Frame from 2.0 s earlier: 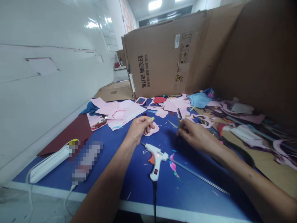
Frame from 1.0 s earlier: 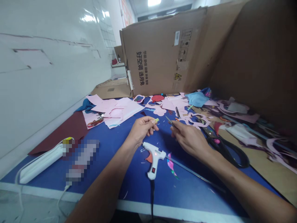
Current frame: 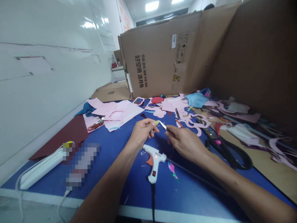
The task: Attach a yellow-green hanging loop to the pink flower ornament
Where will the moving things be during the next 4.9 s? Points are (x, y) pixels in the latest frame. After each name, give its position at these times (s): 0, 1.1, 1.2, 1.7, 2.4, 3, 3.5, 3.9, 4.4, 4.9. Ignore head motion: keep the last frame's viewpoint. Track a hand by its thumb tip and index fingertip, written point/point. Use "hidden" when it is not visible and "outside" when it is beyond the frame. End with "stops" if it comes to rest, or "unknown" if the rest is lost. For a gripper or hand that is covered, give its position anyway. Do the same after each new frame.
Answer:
small black-handled scissors: (166, 128) (165, 127) (165, 127) (167, 126) (166, 126) (166, 127) (168, 126) (171, 125) (166, 127) (165, 128)
right hand: (168, 133)/(169, 139) (168, 133)/(165, 130) (168, 133)/(165, 130) (170, 132)/(168, 131) (169, 132)/(166, 128) (169, 131)/(163, 124) (170, 130)/(165, 123) (172, 129)/(168, 123) (169, 132)/(164, 126) (169, 132)/(165, 127)

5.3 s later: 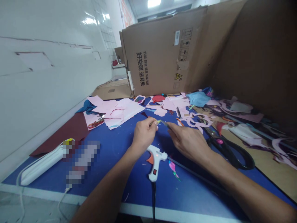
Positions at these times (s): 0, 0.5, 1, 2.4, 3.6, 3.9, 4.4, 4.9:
right hand: (172, 130)/(167, 126) (170, 130)/(165, 125) (170, 131)/(164, 125) (169, 132)/(167, 135) (169, 131)/(171, 138) (169, 133)/(167, 135) (170, 132)/(167, 132) (168, 133)/(166, 136)

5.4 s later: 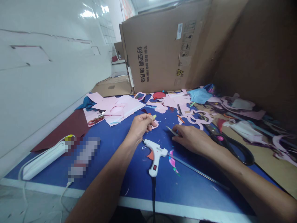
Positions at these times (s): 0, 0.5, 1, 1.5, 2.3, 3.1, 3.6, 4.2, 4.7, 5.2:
yellow-green ribbon loop: (154, 116) (154, 117) (154, 117) (154, 116) (154, 115) (142, 110) (144, 111) (147, 112) (155, 114) (165, 120)
small black-handled scissors: (174, 132) (173, 134) (173, 128) (177, 120) (181, 120) (181, 119) (181, 119) (178, 124) (172, 131) (177, 132)
left hand: (155, 118)/(155, 122) (155, 117)/(155, 122) (155, 117)/(155, 122) (155, 117)/(155, 122) (154, 116)/(154, 121) (143, 112)/(143, 114) (145, 113)/(145, 116) (148, 113)/(147, 117) (156, 114)/(155, 119) (165, 120)/(166, 124)
right hand: (175, 137)/(173, 133) (175, 136)/(178, 137) (172, 131)/(173, 132) (173, 122)/(178, 127) (178, 124)/(178, 119) (177, 124)/(178, 118) (176, 121)/(178, 120) (170, 130)/(177, 137) (177, 130)/(180, 132) (171, 121)/(172, 124)

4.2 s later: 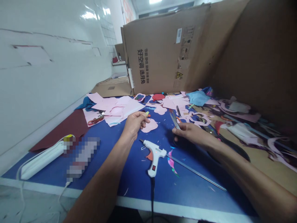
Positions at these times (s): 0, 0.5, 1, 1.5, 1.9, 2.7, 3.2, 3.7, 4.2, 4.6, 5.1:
yellow-green ribbon loop: (147, 113) (154, 115) (165, 122) (167, 124) (167, 124) (168, 125) (168, 125) (161, 120) (158, 119) stops
small black-handled scissors: (177, 126) (171, 132) (176, 133) stops
left hand: (148, 114)/(147, 118) (155, 115)/(155, 121) (164, 121)/(165, 125) (166, 124)/(167, 128) (166, 124)/(167, 128) (166, 126)/(167, 130) (166, 125)/(167, 130) (161, 121)/(162, 125) (158, 121)/(159, 122) stops
right hand: (169, 131)/(176, 138) (176, 131)/(178, 133) (170, 122)/(171, 125) (171, 121)/(171, 126) (171, 121)/(171, 127) (171, 122)/(170, 126) (172, 121)/(170, 125) (173, 124)/(167, 118) (172, 128)/(161, 117) stops

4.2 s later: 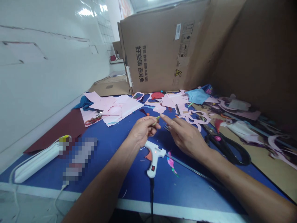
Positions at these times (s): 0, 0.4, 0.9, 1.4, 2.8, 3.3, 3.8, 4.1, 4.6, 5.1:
yellow-green ribbon loop: (157, 118) (157, 118) (157, 119) (161, 120) (163, 120) (166, 124) stops
left hand: (157, 120)/(158, 122) (157, 119)/(158, 121) (157, 119)/(158, 121) (161, 121)/(161, 125) (163, 121)/(163, 125) (165, 124)/(167, 129) stops
right hand: (172, 128)/(160, 116) (172, 128)/(161, 117) (171, 128)/(160, 117) (174, 125)/(165, 113) (167, 123)/(167, 122) (168, 122)/(168, 127) (169, 121)/(169, 128) (167, 125)/(168, 127) (168, 125)/(167, 126) (168, 125)/(167, 124)

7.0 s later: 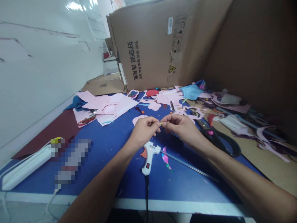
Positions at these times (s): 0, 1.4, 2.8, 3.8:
left hand: (159, 124)/(160, 128) (160, 124)/(159, 128) (160, 123)/(161, 121) (159, 124)/(164, 124)

